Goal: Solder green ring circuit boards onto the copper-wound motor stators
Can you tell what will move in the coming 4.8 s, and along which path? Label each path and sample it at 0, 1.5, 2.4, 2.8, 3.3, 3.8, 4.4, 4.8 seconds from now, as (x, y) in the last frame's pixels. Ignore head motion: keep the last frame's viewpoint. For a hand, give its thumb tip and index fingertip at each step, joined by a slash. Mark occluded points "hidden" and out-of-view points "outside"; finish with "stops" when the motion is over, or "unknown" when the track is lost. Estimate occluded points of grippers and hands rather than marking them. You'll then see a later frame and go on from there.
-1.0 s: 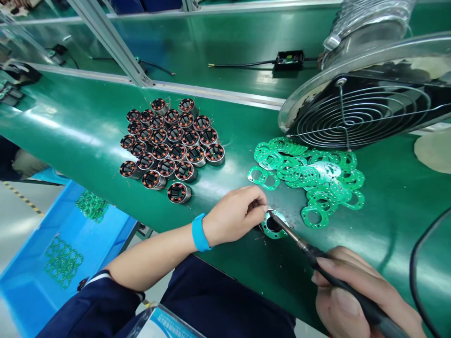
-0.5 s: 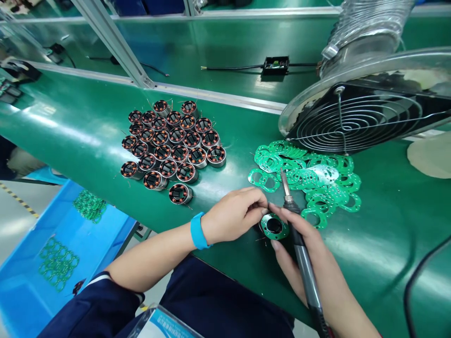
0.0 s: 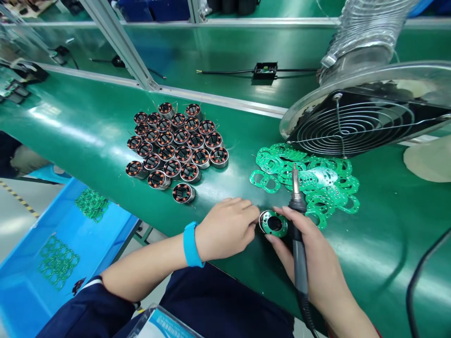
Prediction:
soldering iron: (299, 242) hidden (301, 263) (334, 265) (342, 271) (303, 248) (326, 270) (353, 288)
copper-wound stator with green ring board: (273, 224) (273, 225) (274, 230) (275, 227) (276, 227) (271, 227) (272, 235) (281, 245)
left hand: (252, 222)/(253, 227) (254, 215)/(258, 219) (269, 223)/(267, 225) (255, 217)/(257, 222) (255, 218)/(256, 222) (268, 220)/(268, 212) (267, 235)/(296, 229) (277, 246)/(297, 244)

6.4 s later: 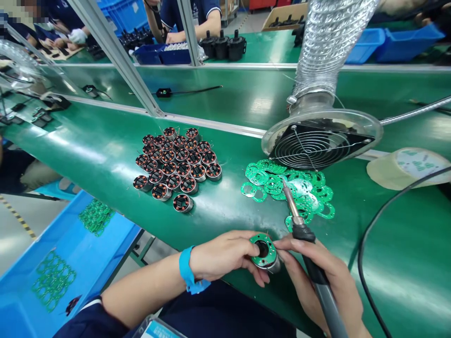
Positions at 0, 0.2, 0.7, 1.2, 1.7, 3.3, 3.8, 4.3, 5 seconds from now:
soldering iron: (315, 269) (300, 270) (299, 246) (304, 255) (293, 266) hidden hidden (350, 244) (315, 243)
copper-wound stator with green ring board: (264, 253) (256, 235) (253, 226) (250, 251) (247, 246) (249, 139) (231, 108) (203, 111) (203, 111)
copper-wound stator: (214, 171) (214, 171) (214, 171) (214, 171) (214, 171) (214, 171) (214, 171) (214, 170) (245, 218)
left hand: (262, 256)/(274, 257) (253, 242)/(267, 216) (251, 241)/(253, 203) (260, 249)/(266, 242) (253, 248)/(262, 235) (250, 148)/(250, 145) (237, 101)/(229, 103) (214, 187)/(215, 182) (246, 231)/(246, 232)
right hand: (283, 250)/(284, 243) (282, 247)/(271, 245) (275, 239)/(278, 221) (276, 248)/(277, 230) (274, 250)/(261, 245) unknown

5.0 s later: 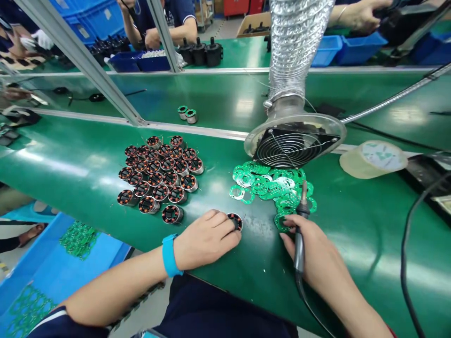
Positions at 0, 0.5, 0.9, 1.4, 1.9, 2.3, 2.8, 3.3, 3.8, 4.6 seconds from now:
soldering iron: (300, 238) (276, 234) (277, 247) (311, 256) (309, 260) (307, 262) (301, 264) (305, 261) (294, 265) (280, 247)
copper-wound stator: (234, 223) (232, 225) (242, 233) (241, 225) (241, 215) stops
green ring circuit board: (285, 223) (264, 222) (262, 216) stops
left hand: (236, 237)/(236, 237) (239, 244)/(232, 215) (243, 247)/(246, 220) (244, 234)/(253, 213) (244, 223)/(248, 210) stops
right hand: (284, 229)/(282, 218) (258, 226)/(260, 212) (262, 235)/(255, 225) (292, 248)/(290, 231) (289, 248)/(286, 239) (286, 249)/(282, 241) (284, 253)/(280, 244) (286, 251)/(284, 241) (279, 252)/(276, 244) (263, 237)/(260, 223)

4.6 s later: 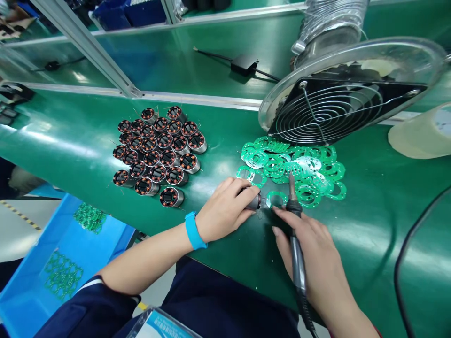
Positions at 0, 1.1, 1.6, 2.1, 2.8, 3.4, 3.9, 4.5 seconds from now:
soldering iron: (296, 240) (280, 244) (294, 251) (319, 265) (300, 254) (283, 239) (285, 251) (283, 235)
copper-wound stator: (253, 200) (259, 222) (261, 225) (260, 224) (260, 223) (261, 219) (264, 220) (259, 220)
green ring circuit board: (277, 200) (260, 221) (262, 223) (261, 222) (261, 221) (263, 218) (264, 218) (259, 217)
left hand: (254, 208)/(259, 193) (242, 209)/(247, 213) (261, 212)/(261, 216) (245, 204)/(246, 208) (245, 204)/(247, 210) (244, 211)/(246, 217) (257, 218)/(256, 221) (251, 211)/(252, 217)
right hand: (276, 227)/(272, 211) (257, 229)/(258, 208) (265, 230)/(264, 209) (301, 259)/(298, 240) (272, 236)/(275, 210) (257, 225)/(264, 201) (265, 227)/(257, 213) (262, 218)/(264, 197)

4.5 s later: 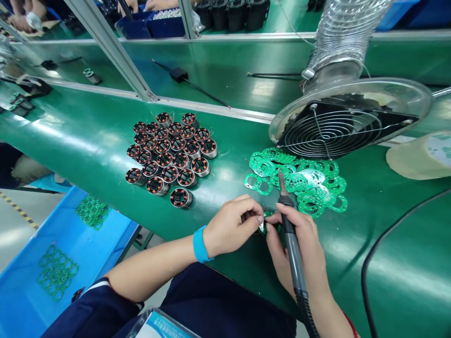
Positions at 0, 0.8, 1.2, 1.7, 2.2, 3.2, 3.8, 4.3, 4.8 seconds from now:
soldering iron: (291, 239) (328, 274) (289, 242) (329, 278) (328, 262) (326, 267) (325, 270) (324, 288) (322, 261)
left hand: (259, 215)/(260, 222) (252, 214)/(254, 220) (252, 213)/(254, 217) (263, 208)/(261, 210) (263, 208)/(261, 210) (267, 226)/(261, 226) (256, 218)/(255, 223) (252, 219)/(253, 223) (250, 220)/(252, 226)
right hand: (270, 223)/(274, 202) (312, 270)/(309, 255) (265, 229)/(272, 206) (332, 287)/(309, 259) (309, 261)/(305, 238) unknown

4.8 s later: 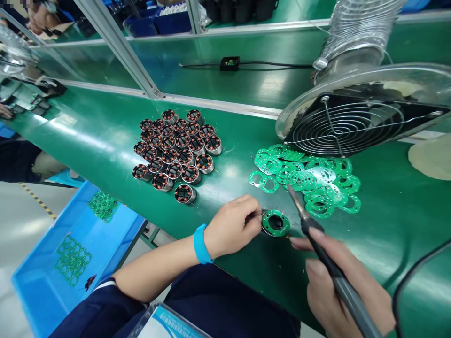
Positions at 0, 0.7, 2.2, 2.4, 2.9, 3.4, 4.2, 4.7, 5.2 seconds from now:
soldering iron: (328, 263) (343, 262) hidden (346, 250) (364, 279) (353, 257) (327, 252) (326, 243) (317, 256)
copper-wound stator: (274, 224) (274, 224) (281, 214) (282, 230) (283, 241) (284, 224) (276, 230) (277, 239) (282, 233)
green ring circuit board: (276, 223) (275, 222) (284, 228) (284, 231) (280, 241) (285, 238) (279, 239) (281, 245) (284, 233)
left hand: (253, 218)/(256, 224) (253, 218)/(255, 223) (283, 240)/(282, 197) (287, 238)/(284, 212) (305, 253)/(303, 239) (279, 239)/(287, 206) (273, 240)/(281, 217) (288, 248)/(282, 226) (305, 233)/(281, 221)
right hand: (305, 255)/(302, 234) (308, 251)/(310, 227) unknown

